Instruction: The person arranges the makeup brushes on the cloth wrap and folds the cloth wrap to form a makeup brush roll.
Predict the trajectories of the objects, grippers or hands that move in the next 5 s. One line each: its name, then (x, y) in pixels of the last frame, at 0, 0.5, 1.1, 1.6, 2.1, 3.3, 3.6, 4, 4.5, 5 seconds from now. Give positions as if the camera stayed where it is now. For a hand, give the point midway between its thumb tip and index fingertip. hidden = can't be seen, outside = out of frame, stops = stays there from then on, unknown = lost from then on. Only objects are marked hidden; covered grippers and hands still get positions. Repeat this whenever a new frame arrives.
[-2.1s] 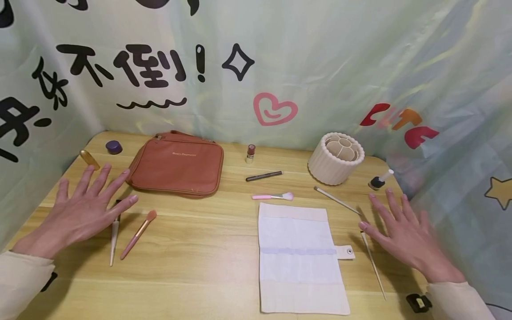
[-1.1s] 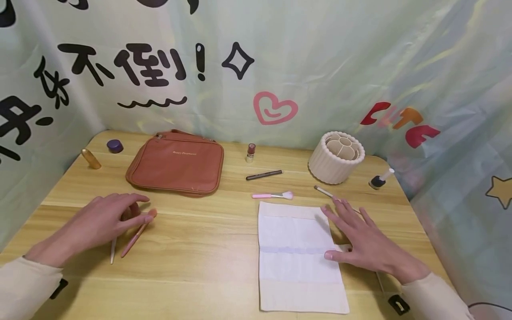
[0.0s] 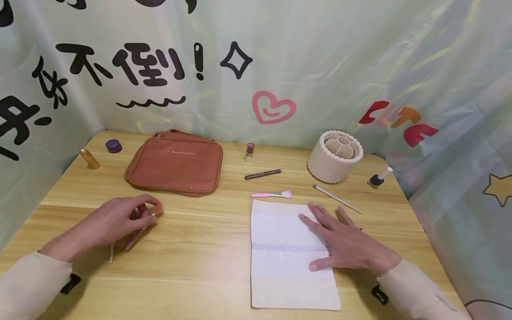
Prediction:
white cloth brush wrap: (290, 251) (273, 248) (265, 246) (261, 247) stops
rose-gold brush with orange bristles: (142, 229) (178, 213) (230, 202) (231, 217) (233, 249) (231, 265) stops
white brush with dark angled bristles: (112, 248) (112, 248) (112, 248) (112, 248) (112, 248) (112, 248) (112, 248) (112, 248) (112, 248) (111, 231)
left hand: (163, 214) (190, 199) (236, 187) (239, 204) (236, 233) (239, 242) (227, 228) (171, 214) (126, 217) (121, 216)
right hand: (309, 241) (292, 238) (286, 237) (281, 237) (281, 237) unknown

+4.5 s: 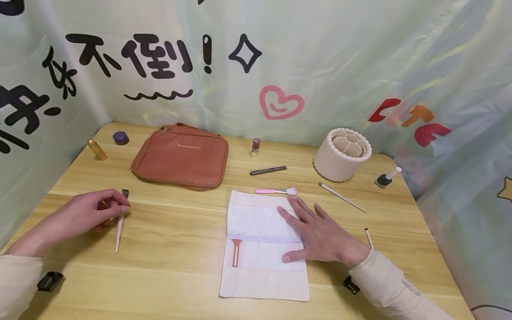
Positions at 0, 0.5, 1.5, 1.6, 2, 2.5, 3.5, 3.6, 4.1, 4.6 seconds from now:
white brush with dark angled bristles: (121, 221) (119, 222) (160, 205) (178, 200) (231, 190) (254, 199) (252, 248) (252, 248) (243, 248) (243, 248)
left hand: (132, 209) (128, 208) (167, 178) (183, 171) (236, 165) (261, 178) (262, 224) (262, 220) (249, 233) (239, 243)

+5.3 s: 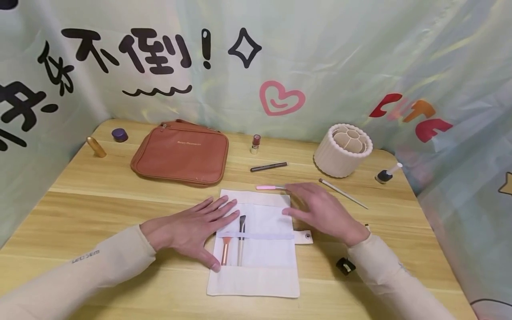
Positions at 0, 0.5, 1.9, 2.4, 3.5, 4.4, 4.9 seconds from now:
small pink brush: (276, 188) (276, 188) (265, 203) (261, 225) (256, 247) stops
right hand: (288, 200) (292, 186) (272, 192) (267, 212) (259, 225) (276, 178) (280, 165)

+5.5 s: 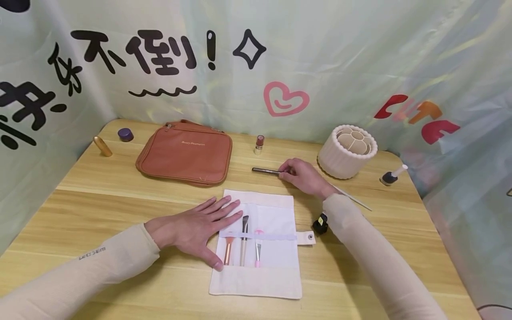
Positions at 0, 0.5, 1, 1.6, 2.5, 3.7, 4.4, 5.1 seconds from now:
slim black makeup brush: (271, 172) (277, 172) (277, 205) (272, 234) (271, 253) stops
thin white brush with gray tip: (350, 196) (350, 196) (350, 196) (350, 196) (350, 196) (348, 193) (347, 201) (328, 193)
right hand: (283, 173) (286, 165) (281, 189) (273, 218) (277, 232) (353, 194) (349, 202) (328, 193)

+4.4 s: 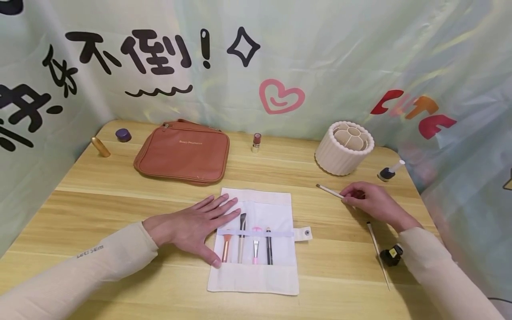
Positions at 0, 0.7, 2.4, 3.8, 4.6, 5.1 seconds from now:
thin white brush with gray tip: (342, 197) (323, 190) (277, 224) (277, 248) stops
thin white brush with brown tip: (378, 255) (378, 255) (378, 255) (378, 255) (379, 256) (386, 244)
right hand: (346, 198) (325, 190) (282, 201) (315, 208) (374, 232) (367, 224)

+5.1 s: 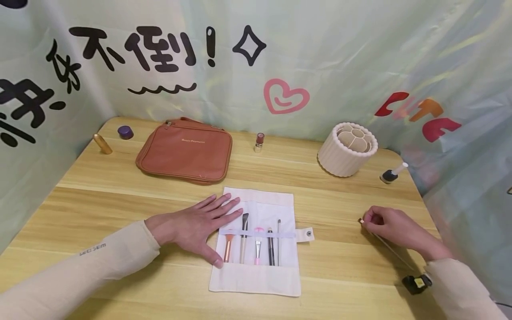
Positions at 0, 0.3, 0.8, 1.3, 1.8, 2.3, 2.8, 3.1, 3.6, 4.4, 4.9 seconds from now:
white cloth brush wrap: (257, 237) (257, 237) (257, 237) (257, 237) (257, 237) (257, 237) (257, 237) (257, 237) (257, 238) (261, 230) (279, 234)
thin white brush with brown tip: (388, 246) (373, 226) (323, 200) (298, 201) (288, 236) (289, 248) stops
right hand: (369, 226) (360, 209) (328, 177) (307, 177) (290, 211) (291, 224) (291, 221) (288, 226) unknown

